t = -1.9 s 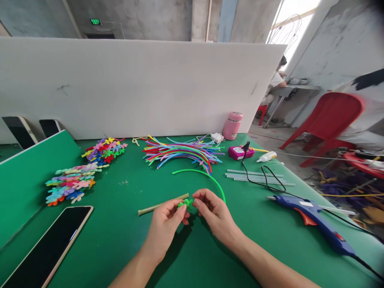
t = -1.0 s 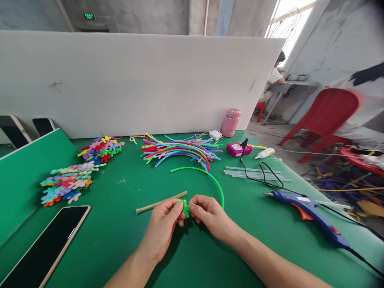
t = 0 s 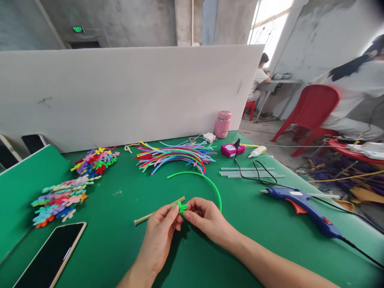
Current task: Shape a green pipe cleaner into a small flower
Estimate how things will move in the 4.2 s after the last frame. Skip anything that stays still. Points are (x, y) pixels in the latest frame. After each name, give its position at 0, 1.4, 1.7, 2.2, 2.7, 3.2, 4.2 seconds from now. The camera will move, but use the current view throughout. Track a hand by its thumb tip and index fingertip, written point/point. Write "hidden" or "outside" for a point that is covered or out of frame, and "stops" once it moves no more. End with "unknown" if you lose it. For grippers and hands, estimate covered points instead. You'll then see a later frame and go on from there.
left hand: (181, 206)/(183, 211) (188, 216)/(187, 221) (186, 214)/(187, 218) (187, 212)/(191, 220) (186, 212)/(189, 216) (187, 215)/(192, 213) (183, 210)/(187, 215)

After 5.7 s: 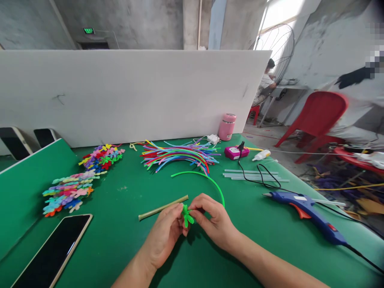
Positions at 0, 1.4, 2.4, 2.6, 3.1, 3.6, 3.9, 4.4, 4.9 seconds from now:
left hand: (185, 205)/(186, 216) (192, 212)/(189, 218) (191, 210)/(188, 221) (190, 208)/(189, 222) (190, 208)/(187, 225) (191, 213)/(186, 226) (190, 212)/(188, 224) (192, 216)/(186, 225) (192, 219)/(186, 224)

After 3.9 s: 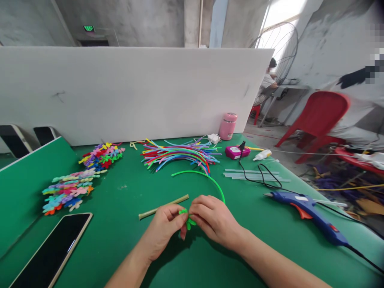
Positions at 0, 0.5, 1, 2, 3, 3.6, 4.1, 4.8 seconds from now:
left hand: (190, 212)/(188, 224) (193, 215)/(186, 225) (192, 218)/(187, 224) (188, 224)/(190, 234) (193, 214)/(191, 220) (194, 216)/(193, 223) (192, 219)/(193, 225) (195, 218)/(193, 224)
right hand: (192, 215)/(189, 218) (192, 214)/(190, 217) (192, 215)/(191, 220) (198, 219)/(202, 226) (196, 215)/(193, 211) (194, 215)/(197, 222) (194, 216)/(198, 220) (194, 207)/(199, 219)

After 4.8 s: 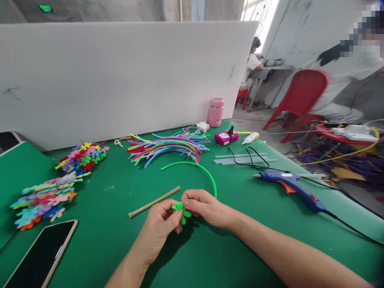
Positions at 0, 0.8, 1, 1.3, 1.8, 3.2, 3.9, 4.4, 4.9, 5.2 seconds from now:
green pipe cleaner flower: (182, 211) (180, 213) (179, 207) (178, 206) (179, 207) (176, 206) (176, 205) (179, 208) (178, 204) (178, 200)
left hand: (184, 210)/(183, 216) (185, 212)/(181, 218) (182, 206)/(181, 210) (178, 202)/(179, 211) (177, 203)/(179, 212) (181, 205)/(180, 213) (184, 207)/(181, 213) (181, 204)/(178, 213) (180, 202)/(178, 210) (178, 202)/(181, 203)
right hand: (181, 199)/(188, 210) (180, 204)/(187, 212) (180, 199)/(187, 207) (181, 202)/(187, 209) (180, 199)/(186, 206) (180, 203)/(185, 207) (184, 204)/(187, 209) (180, 197)/(186, 206) (179, 194)/(187, 204) (181, 191)/(185, 202)

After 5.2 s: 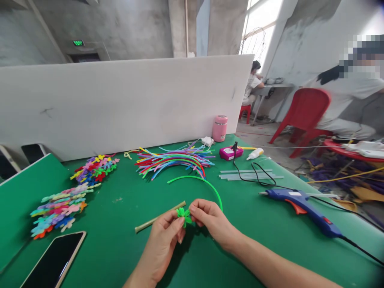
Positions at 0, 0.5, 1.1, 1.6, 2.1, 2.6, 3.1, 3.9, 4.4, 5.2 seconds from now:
left hand: (186, 218)/(188, 219) (185, 216)/(185, 222) (184, 221)/(188, 221) (186, 217)/(190, 208) (188, 221)/(187, 210) (189, 219)/(188, 211) stops
right hand: (188, 206)/(192, 217) (187, 207)/(193, 217) (191, 216)/(188, 217) (191, 215)/(188, 219) (190, 216)/(185, 218) (191, 216)/(189, 222) (188, 212)/(188, 218) stops

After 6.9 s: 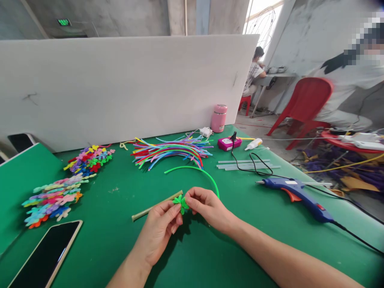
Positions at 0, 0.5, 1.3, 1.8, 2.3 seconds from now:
green pipe cleaner flower: (181, 204) (180, 203) (180, 207) (181, 213) (181, 214)
left hand: (183, 205)/(183, 210) (178, 201)/(179, 207) (175, 201)/(176, 210) (178, 202)/(180, 213) (181, 205)/(181, 215)
right hand: (185, 197)/(188, 205) (185, 200)/(187, 205) (184, 202)/(187, 209) (185, 207)/(182, 210) (186, 206)/(185, 211)

